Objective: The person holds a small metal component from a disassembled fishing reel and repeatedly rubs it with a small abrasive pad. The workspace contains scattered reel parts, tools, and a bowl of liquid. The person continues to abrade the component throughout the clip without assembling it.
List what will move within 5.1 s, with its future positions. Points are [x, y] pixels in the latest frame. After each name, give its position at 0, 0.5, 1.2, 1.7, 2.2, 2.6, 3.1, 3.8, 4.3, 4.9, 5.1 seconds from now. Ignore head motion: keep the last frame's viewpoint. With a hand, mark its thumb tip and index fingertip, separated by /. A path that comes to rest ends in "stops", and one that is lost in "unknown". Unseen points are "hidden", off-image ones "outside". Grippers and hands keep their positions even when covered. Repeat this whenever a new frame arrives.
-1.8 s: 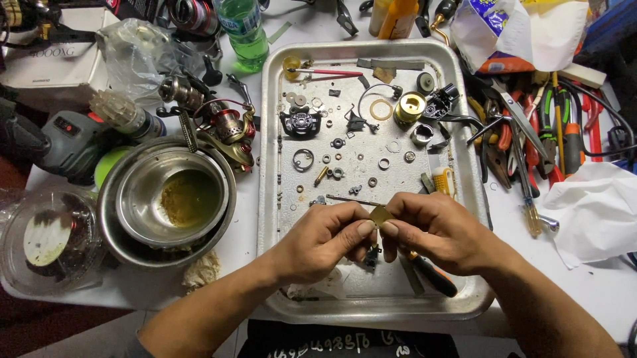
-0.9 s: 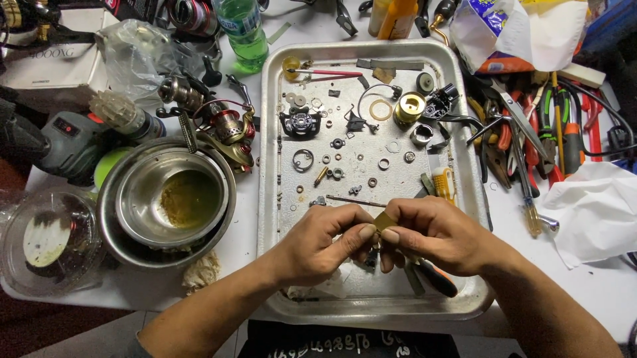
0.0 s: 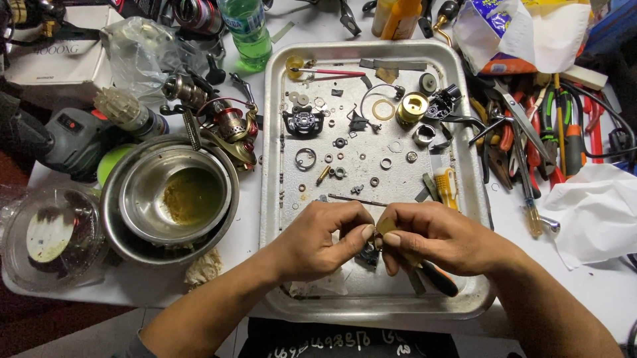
small metal reel pin: [378, 242] [377, 238] [378, 239] [376, 225] [375, 230] stops
left hand: [373, 224]/[374, 235] [373, 240]/[372, 252] [375, 240]/[371, 251] [372, 230]/[367, 247] [373, 234]/[368, 249] stops
right hand: [387, 238]/[384, 254] [388, 217]/[389, 239] [382, 234]/[392, 244] [388, 221]/[397, 238] [380, 226]/[390, 239] [375, 231]/[383, 243] [377, 224]/[387, 239] stops

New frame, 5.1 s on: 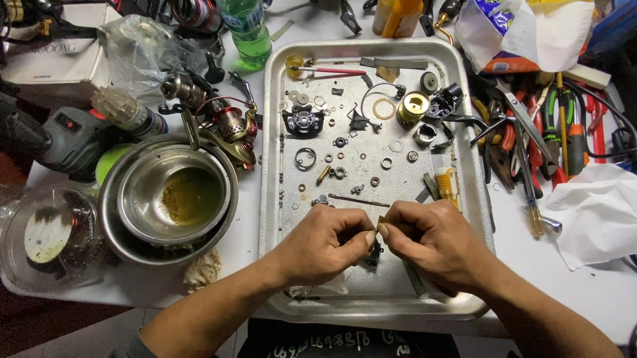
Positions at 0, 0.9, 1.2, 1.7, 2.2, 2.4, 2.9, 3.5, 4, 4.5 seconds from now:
small olive-brown abrasive pad: [382, 221] [384, 218] [394, 204] [380, 219] [386, 217] [386, 214] [376, 216] [377, 221] [396, 195] [382, 214]
right hand: [379, 223]/[390, 240] [382, 221]/[393, 239] [395, 209]/[399, 224] [379, 220]/[393, 238] [384, 220]/[398, 239] [385, 218]/[397, 236] [374, 217]/[386, 239] [378, 220]/[398, 244] [400, 195]/[410, 224] [396, 221]/[380, 213]

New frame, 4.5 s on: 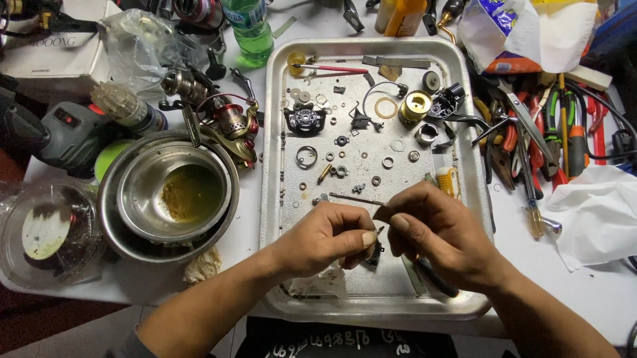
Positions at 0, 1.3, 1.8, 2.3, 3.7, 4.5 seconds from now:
small olive-brown abrasive pad: [384, 214] [365, 222] [368, 216] [370, 220] [369, 218] [370, 230]
left hand: [373, 237]/[371, 251] [378, 236]/[363, 252] [376, 237]/[383, 244] [381, 240]/[380, 251] [379, 233]/[380, 244] [374, 239]/[372, 251]
right hand: [398, 221]/[383, 213] [382, 230]/[386, 223] [382, 227]/[391, 224] [387, 226]/[390, 220] [379, 229]/[382, 243] [383, 233]/[386, 242]

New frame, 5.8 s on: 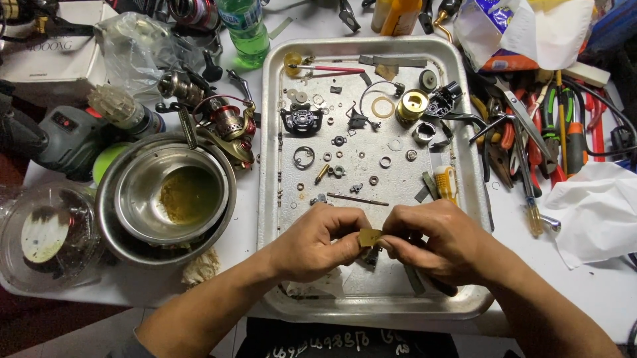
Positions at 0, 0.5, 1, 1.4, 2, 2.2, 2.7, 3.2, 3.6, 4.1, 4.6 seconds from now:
small olive-brown abrasive pad: [369, 237] [380, 215] [368, 225] [368, 229] [370, 232] [370, 234] [375, 233] [376, 235] [374, 236] [375, 235] [368, 225]
left hand: [372, 239]/[369, 255] [366, 231]/[364, 245] [371, 235]/[370, 248] [370, 233]/[373, 245] [369, 228]/[369, 242] [373, 230]/[375, 243] [371, 229]/[373, 242] stops
right hand: [383, 237]/[390, 244] [393, 221]/[389, 230] [378, 226]/[382, 234] [377, 227]/[382, 237] [384, 226]/[389, 238] [383, 228]/[391, 243] [387, 227]/[399, 242] [391, 229]/[401, 244] [386, 229]/[398, 244] [388, 230]/[400, 245] [377, 221]/[383, 235]

